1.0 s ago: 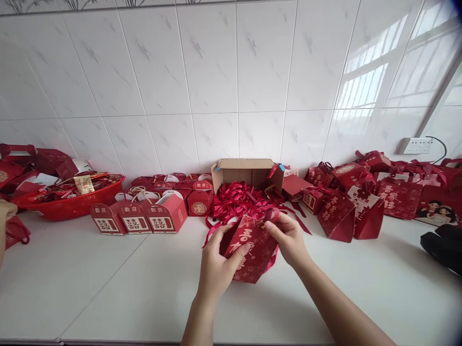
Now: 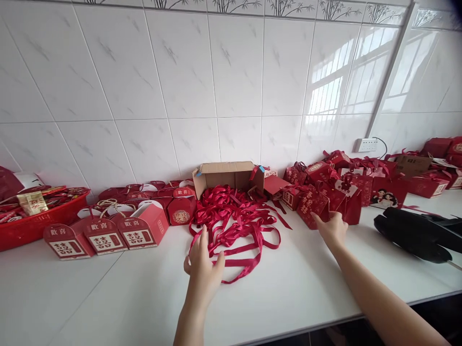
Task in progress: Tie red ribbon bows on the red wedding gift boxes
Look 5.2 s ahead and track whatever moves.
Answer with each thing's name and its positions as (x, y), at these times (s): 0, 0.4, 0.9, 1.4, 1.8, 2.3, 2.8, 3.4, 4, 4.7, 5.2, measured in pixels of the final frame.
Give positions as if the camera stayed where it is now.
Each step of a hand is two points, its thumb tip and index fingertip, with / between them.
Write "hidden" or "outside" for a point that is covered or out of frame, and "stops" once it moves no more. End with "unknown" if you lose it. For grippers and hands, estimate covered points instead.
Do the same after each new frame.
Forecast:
red satin ribbon: (244, 270) (244, 270) (215, 261) (236, 253) (241, 251) (246, 251) (246, 250) (265, 256) (264, 251) (265, 255) (272, 256)
red double-happiness gift box: (145, 227) (145, 227) (145, 227) (145, 227) (145, 227) (149, 230) (155, 263) (225, 256) (226, 256) (230, 258) (238, 262)
left hand: (218, 250)/(206, 227) (225, 268)/(222, 251) (197, 268)/(198, 262) (182, 258)/(173, 260) (157, 241)/(146, 242) (149, 217)/(133, 213) (147, 255)/(155, 244) (209, 245)/(220, 245) (216, 246)/(222, 244) (219, 247)/(227, 248) (229, 245)/(236, 248)
right hand: (313, 212)/(328, 212) (279, 234)/(281, 219) (236, 261)/(232, 266) (282, 216)/(276, 217) (300, 201)/(296, 202) (281, 207)/(279, 208) (281, 206)/(278, 207) (260, 219)/(264, 233) (254, 237)/(263, 254) (254, 244)/(265, 257) (249, 241)/(256, 260)

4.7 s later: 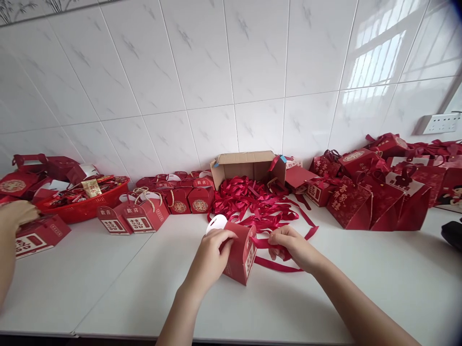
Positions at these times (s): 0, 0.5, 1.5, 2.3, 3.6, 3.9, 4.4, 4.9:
red satin ribbon: (274, 265) (279, 272) (277, 238) (260, 248) (256, 251) (256, 251) (253, 249) (255, 247)
red double-happiness gift box: (239, 254) (247, 261) (244, 261) (245, 265) (245, 266) (245, 267) (248, 270) (250, 270)
left hand: (231, 240)/(239, 241) (240, 239)/(248, 243) (230, 221)/(215, 215) (232, 231)/(221, 217) (231, 234)/(220, 219) (232, 234)/(220, 219) (234, 232)/(224, 217) (237, 232)/(207, 212)
right hand: (268, 240)/(279, 257) (262, 238)/(269, 258) (287, 172)/(283, 184) (244, 227)/(250, 236) (239, 232)/(246, 241) (239, 233)/(244, 243) (234, 229)/(245, 236) (228, 221)/(233, 229)

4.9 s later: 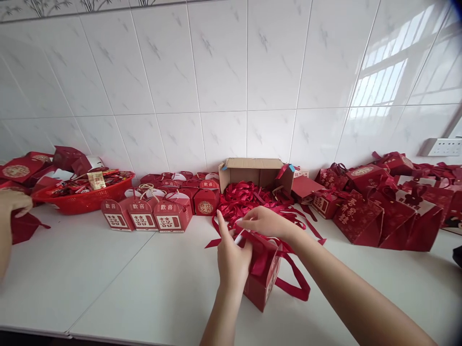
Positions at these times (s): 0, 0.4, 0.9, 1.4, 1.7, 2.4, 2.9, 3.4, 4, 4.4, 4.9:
red satin ribbon: (269, 253) (259, 238) (268, 259) (263, 236) (259, 234) (261, 237) (262, 236) (263, 234) (270, 237) (270, 236) (264, 206)
left hand: (247, 236)/(218, 213) (248, 237)/(226, 215) (247, 243)/(244, 220) (250, 243)/(243, 225) (222, 223)/(227, 223) (209, 219)/(214, 232) (210, 236)/(216, 253) (193, 215)/(198, 229) (244, 181)/(244, 182) (258, 186)/(255, 188) (260, 199)/(256, 190)
right hand: (241, 224)/(245, 232) (249, 176)/(248, 183) (297, 280)/(292, 297) (298, 241)/(294, 243) (309, 229)/(306, 224) (315, 227)/(315, 214) (314, 235)/(316, 236) (327, 212)/(324, 213) (307, 173)/(299, 182) (288, 175)/(285, 184) (273, 199)/(263, 206)

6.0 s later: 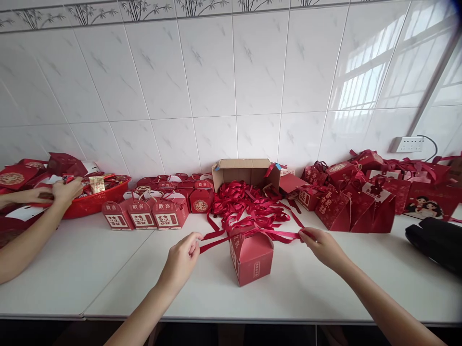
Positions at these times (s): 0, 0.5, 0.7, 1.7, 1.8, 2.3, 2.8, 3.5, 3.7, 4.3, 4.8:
red satin ribbon: (249, 231) (249, 236) (249, 237) (250, 239) stops
left hand: (196, 244)/(201, 245) (186, 249)/(191, 248) (201, 241)/(202, 238) unknown
right hand: (299, 233)/(303, 245) (306, 244)/(307, 250) (298, 232)/(296, 226) (257, 232)/(274, 244) (257, 233)/(275, 242) (256, 242)/(270, 243) (252, 236)/(254, 241) (254, 241)/(255, 240) (254, 242)/(257, 242) (259, 232)/(273, 245) (263, 234)/(279, 244)

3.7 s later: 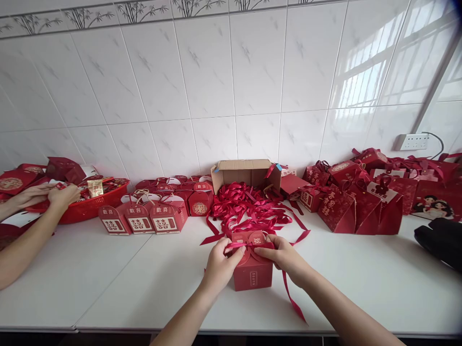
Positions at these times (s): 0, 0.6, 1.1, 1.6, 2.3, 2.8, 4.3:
red satin ribbon: (250, 245) (249, 244) (250, 247) (256, 229) (252, 232) (247, 231) (245, 239)
left hand: (245, 246)/(238, 251) (240, 238)/(241, 251) (238, 240)/(233, 257) (251, 239)/(242, 229) (246, 238)/(243, 231) (244, 240)/(238, 249) (240, 242)/(240, 243)
right hand: (255, 247)/(258, 247) (260, 237)/(275, 250) (264, 238)/(281, 249) (271, 227)/(270, 241) (253, 234)/(257, 244) (252, 234)/(254, 243) (247, 241)/(244, 240)

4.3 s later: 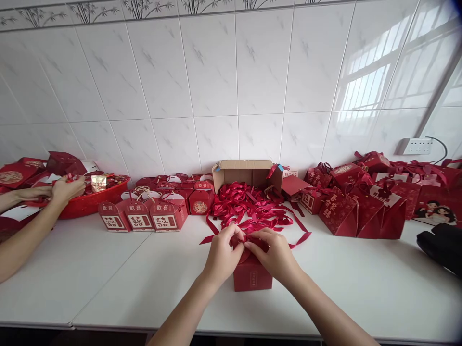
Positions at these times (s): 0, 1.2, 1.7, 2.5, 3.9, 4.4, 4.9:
red satin ribbon: (246, 239) (251, 242) (256, 248) stops
red double-happiness gift box: (253, 266) (249, 273) (255, 276) stops
left hand: (241, 243)/(241, 243) (250, 247)/(250, 249) (248, 248)/(254, 249) (245, 241)/(249, 242) (252, 251)/(246, 251) (251, 262)/(243, 257) (253, 246)/(238, 246)
right hand: (248, 241)/(245, 240) (256, 247)/(249, 256) (259, 253)/(255, 244) (258, 260)/(245, 265) (258, 258)/(246, 268) (256, 262)/(246, 270) (261, 261)/(248, 275)

